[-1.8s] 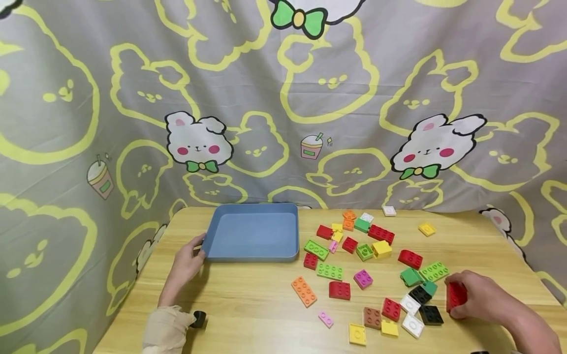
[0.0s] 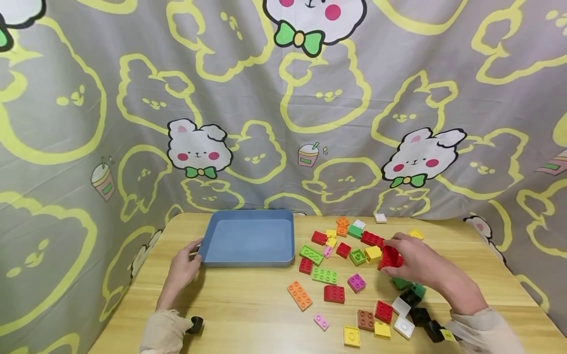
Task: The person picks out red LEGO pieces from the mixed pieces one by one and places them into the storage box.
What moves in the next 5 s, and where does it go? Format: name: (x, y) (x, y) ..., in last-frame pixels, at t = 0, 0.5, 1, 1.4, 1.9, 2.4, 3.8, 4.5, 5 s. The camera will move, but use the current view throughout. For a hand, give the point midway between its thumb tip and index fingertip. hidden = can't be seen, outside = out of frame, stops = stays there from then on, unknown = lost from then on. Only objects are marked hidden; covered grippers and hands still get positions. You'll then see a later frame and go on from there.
long red 2x4 brick: (391, 259) (355, 242) (327, 235) (305, 234) (287, 233) (282, 240) (278, 250) stops
right hand: (385, 262) (352, 244) (323, 237) (300, 236) (281, 235) (278, 244) (279, 256) (282, 242) (298, 249)

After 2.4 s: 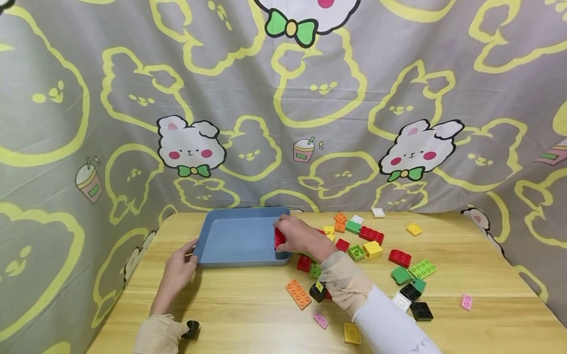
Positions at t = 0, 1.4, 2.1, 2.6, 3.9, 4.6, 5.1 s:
long red 2x4 brick: (279, 238) (275, 249) stops
right hand: (275, 242) (276, 254) (278, 241) (295, 247) (331, 282) (328, 293) (329, 295)

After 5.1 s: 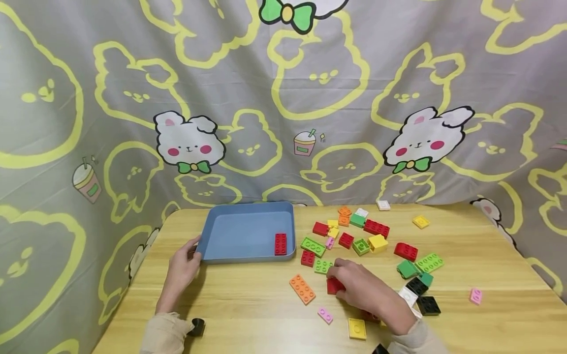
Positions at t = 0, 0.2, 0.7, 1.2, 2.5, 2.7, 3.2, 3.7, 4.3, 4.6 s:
red curved 2x3 brick: (335, 285) (335, 285) (335, 285) (333, 284) (311, 259) (302, 254) (282, 247) (270, 241) (263, 245) (262, 247)
right hand: (333, 292) (333, 292) (333, 291) (331, 290) (308, 262) (298, 260) (277, 251) (264, 246) (260, 248) (260, 251)

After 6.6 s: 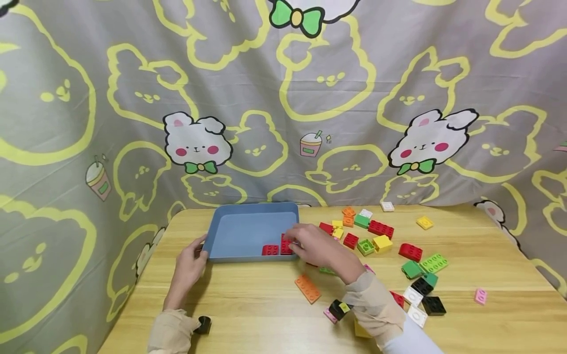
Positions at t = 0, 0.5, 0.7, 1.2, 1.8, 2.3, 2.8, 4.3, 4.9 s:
small red square brick: hidden (312, 258) (312, 258) (312, 257) (311, 259) (312, 254) (313, 248) (277, 241) (263, 240)
right hand: (286, 246) (302, 253) (304, 256) (307, 262) (307, 266) (307, 259) (308, 253) (269, 245) (257, 244)

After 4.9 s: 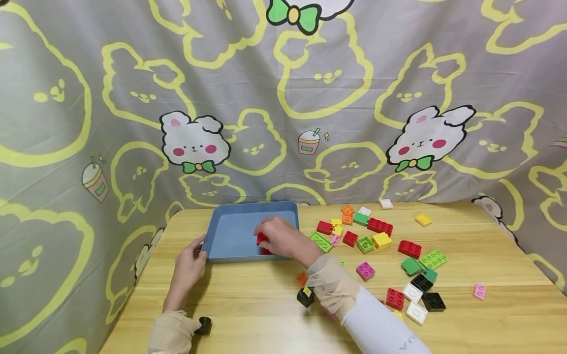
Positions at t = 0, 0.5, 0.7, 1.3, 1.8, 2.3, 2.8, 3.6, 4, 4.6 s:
small red square brick: (262, 239) (257, 241) (255, 244) (250, 249) stops
right hand: (256, 243) (251, 245) (250, 247) (249, 251) (252, 248) (278, 244) (306, 251) (352, 266) (369, 274) (386, 291)

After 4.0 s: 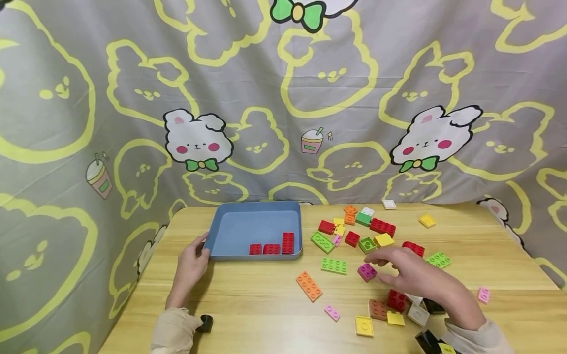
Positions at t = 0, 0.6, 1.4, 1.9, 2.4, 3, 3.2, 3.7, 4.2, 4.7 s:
red 2x3 brick: (397, 300) (397, 300) (394, 297) (394, 295) (392, 289) (389, 280) (386, 276) (380, 272) (372, 267) (353, 258)
right hand: (371, 275) (388, 293) (390, 303) (394, 303) (391, 297) (385, 290) (384, 286) (375, 279) (366, 273) (348, 260)

